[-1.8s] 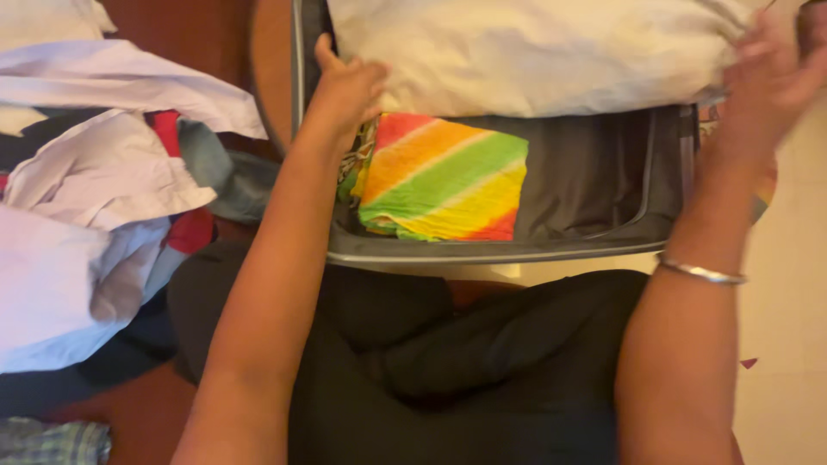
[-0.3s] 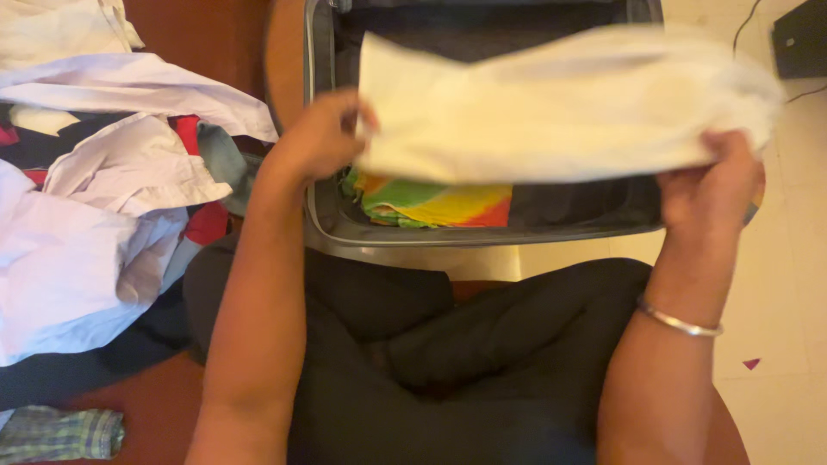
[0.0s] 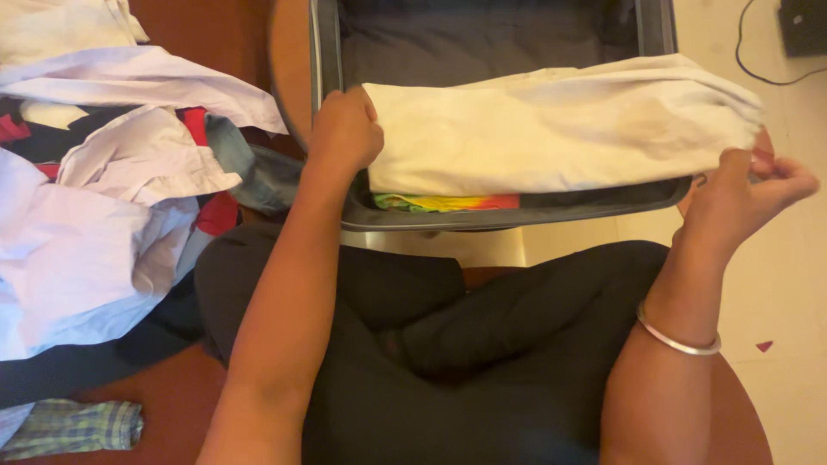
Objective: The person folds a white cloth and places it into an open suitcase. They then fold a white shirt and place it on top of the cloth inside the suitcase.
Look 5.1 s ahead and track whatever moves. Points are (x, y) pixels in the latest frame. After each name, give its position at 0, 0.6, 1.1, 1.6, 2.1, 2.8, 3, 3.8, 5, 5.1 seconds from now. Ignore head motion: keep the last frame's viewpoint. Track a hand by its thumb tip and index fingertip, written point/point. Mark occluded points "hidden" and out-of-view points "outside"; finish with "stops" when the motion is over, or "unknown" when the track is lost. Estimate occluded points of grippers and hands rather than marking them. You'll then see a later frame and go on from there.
cream white trousers: (556, 132) (532, 140) (528, 158) (522, 151) (551, 143) (558, 142) (544, 151) (533, 151) (536, 150) (541, 158)
left hand: (373, 128)/(369, 117) (392, 123)/(397, 86) (384, 236)/(404, 244) (380, 154)/(384, 140) (401, 146)/(358, 93) (417, 186)/(448, 164) (430, 221)/(410, 208) (400, 164)/(392, 144) (389, 128)/(366, 114) (389, 129)/(364, 114)
right hand: (730, 161)/(765, 166) (726, 146)/(753, 150) (578, 158)/(577, 119) (638, 114)/(655, 101) (702, 88)/(718, 89) (562, 154)/(606, 66) (523, 187)/(515, 138) (523, 118)/(549, 104) (679, 166)/(706, 172) (676, 178)/(711, 176)

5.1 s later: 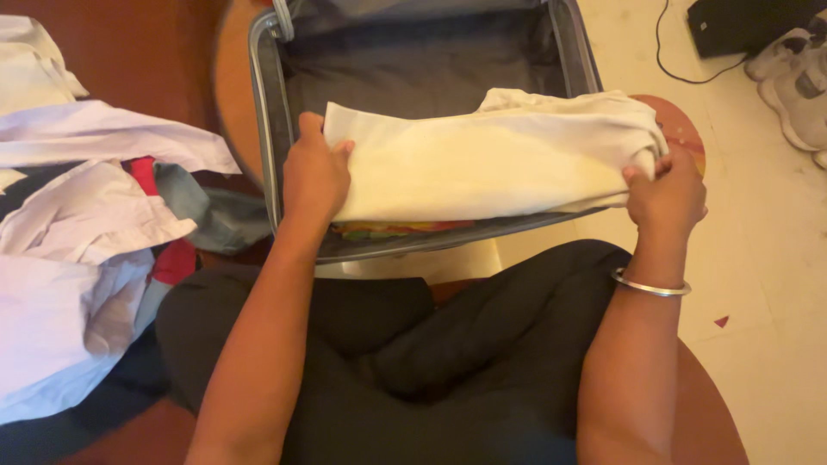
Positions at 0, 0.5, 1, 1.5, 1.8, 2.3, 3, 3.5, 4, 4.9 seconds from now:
cream white trousers: (498, 160) (504, 164) (497, 153) (501, 157) (494, 158) (495, 161) (501, 156) (502, 136) (509, 137) (505, 124)
left hand: (345, 144)/(319, 130) (365, 176)/(327, 132) (367, 200)/(372, 192) (362, 226)/(356, 194) (369, 220)/(354, 184) (373, 224)/(359, 188) (370, 177)/(369, 162) (355, 118)/(359, 108) (360, 144)/(358, 115) (338, 120)/(335, 110)
right hand: (627, 170)/(658, 166) (661, 168)/(692, 163) (661, 161)/(650, 169) (674, 168)/(670, 160) (655, 128)/(670, 111) (644, 110)/(659, 105) (535, 171)/(555, 124) (544, 173)/(520, 141) (625, 184)/(667, 116) (649, 125)/(666, 93)

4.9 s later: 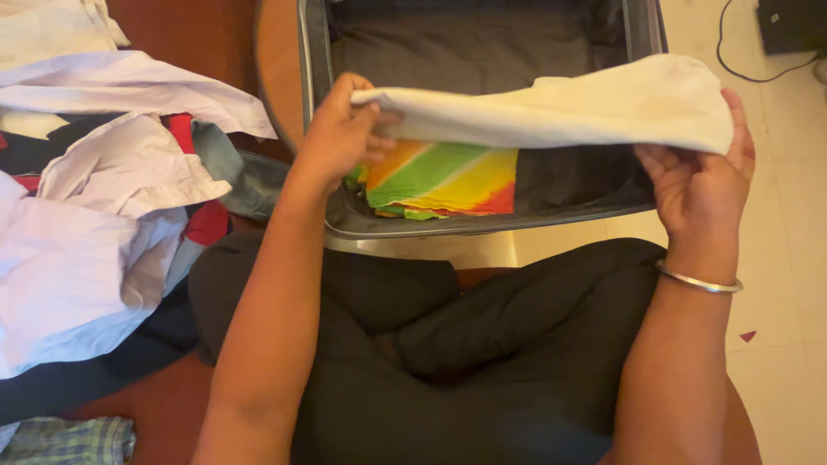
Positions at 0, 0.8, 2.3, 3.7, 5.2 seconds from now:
cream white trousers: (549, 114) (549, 112) (585, 124) (578, 127) (463, 131)
left hand: (378, 101)/(376, 90) (387, 160)/(389, 148) (578, 165)/(572, 112) (545, 71)/(539, 64) (437, 139)/(404, 92)
right hand: (703, 124)/(725, 90) (714, 134)/(686, 118) (753, 99)/(747, 76) (704, 59)/(713, 21) (506, 117)/(535, 90)

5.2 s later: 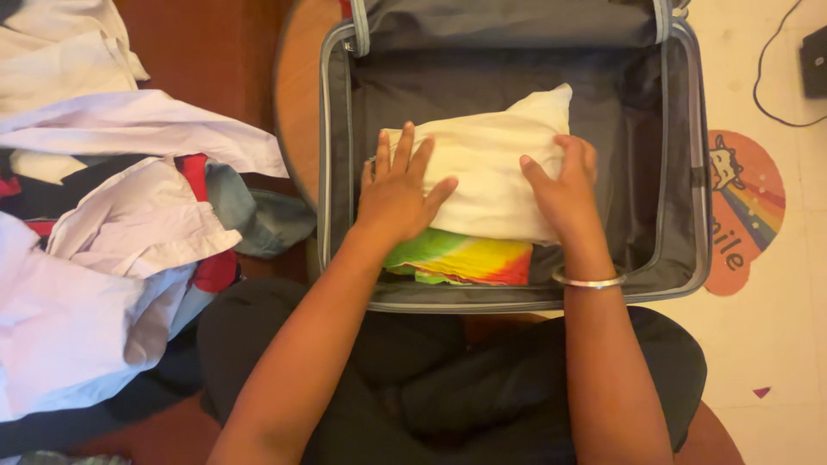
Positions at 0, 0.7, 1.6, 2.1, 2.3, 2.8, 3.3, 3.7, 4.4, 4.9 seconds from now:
cream white trousers: (481, 174) (490, 170) (518, 121) (471, 136) (476, 133) (469, 132) (472, 116) (455, 101) (455, 106) (455, 108)
left hand: (454, 184)/(423, 132) (422, 146)/(390, 156) (422, 127)/(406, 86) (371, 148)/(385, 138) (385, 142)/(396, 95) (408, 144)/(356, 107) (397, 124)/(356, 84) (400, 150)/(382, 98) (406, 155)/(391, 101) (428, 157)/(399, 99)
right hand: (525, 162)/(557, 136) (558, 162)/(557, 138) (599, 140)/(625, 94) (558, 159)/(564, 141) (533, 177)/(546, 143) (541, 162)/(549, 162) (551, 157)/(564, 139) (534, 164)/(564, 119) (535, 182)/(532, 136) (502, 206)/(492, 156)

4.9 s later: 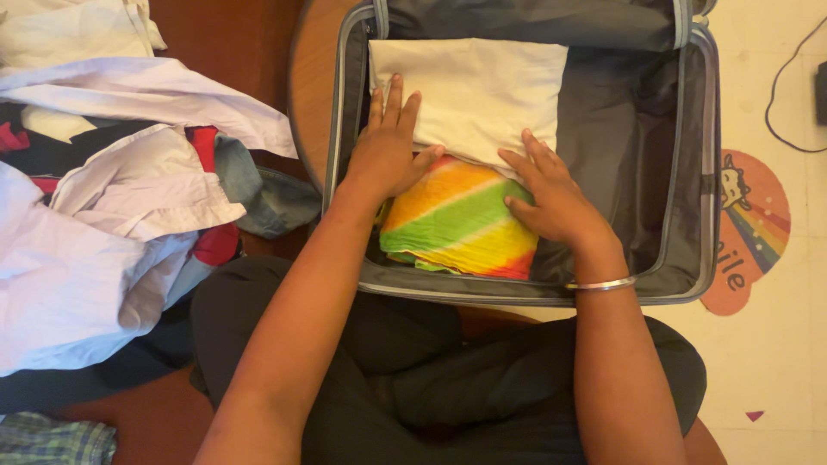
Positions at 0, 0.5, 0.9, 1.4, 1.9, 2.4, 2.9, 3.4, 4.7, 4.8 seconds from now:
cream white trousers: (470, 101) (492, 106) (454, 120) stops
pale lilac-white shirt: (90, 239) (90, 239) (90, 239) (90, 239) (90, 239) (90, 239) (90, 239) (90, 239) outside outside
left hand: (440, 150)/(415, 91) (454, 109)/(410, 56) (428, 153)/(408, 92) (420, 199)/(391, 191) (396, 217)/(381, 188) (400, 258)/(418, 174) (420, 267)/(427, 188) (294, 123)/(287, 108) (320, 94)/(317, 91) (386, 124)/(380, 122)
right hand: (510, 203)/(503, 153) (508, 207)/(506, 155) (497, 207)/(518, 149) (495, 222)/(537, 207) (514, 231)/(527, 195) (486, 272)/(487, 179) (477, 275)/(484, 178) (453, 228)/(488, 146) (455, 239)/(463, 171) (454, 238)/(464, 168)

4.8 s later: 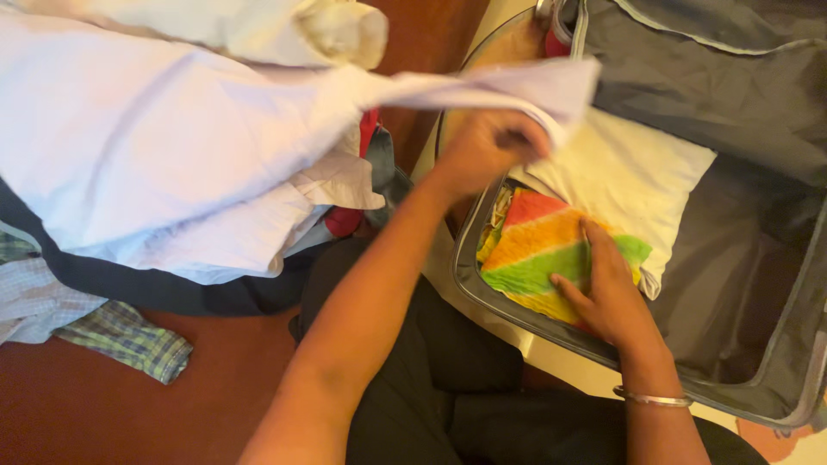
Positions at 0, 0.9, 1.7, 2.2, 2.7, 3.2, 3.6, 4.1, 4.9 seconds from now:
pale lilac-white shirt: (200, 136) (352, 162) (588, 184) (580, 214) (559, 208) (574, 217) (594, 227) (563, 219) (571, 306)
left hand: (542, 155)/(540, 152) (485, 125)/(508, 126) (589, 309)/(608, 261) (602, 295)/(626, 250) (552, 239)/(601, 212) (518, 199)/(560, 174) (447, 129)/(467, 116) (484, 274)/(486, 267) (583, 304)/(632, 218)
right hand: (554, 279)/(590, 218) outside (610, 361)/(603, 301) (717, 265)/(678, 223) (672, 271)/(654, 253) (714, 252)/(719, 238) (811, 269)/(797, 257) (665, 250)/(659, 224) (657, 341)/(602, 271)

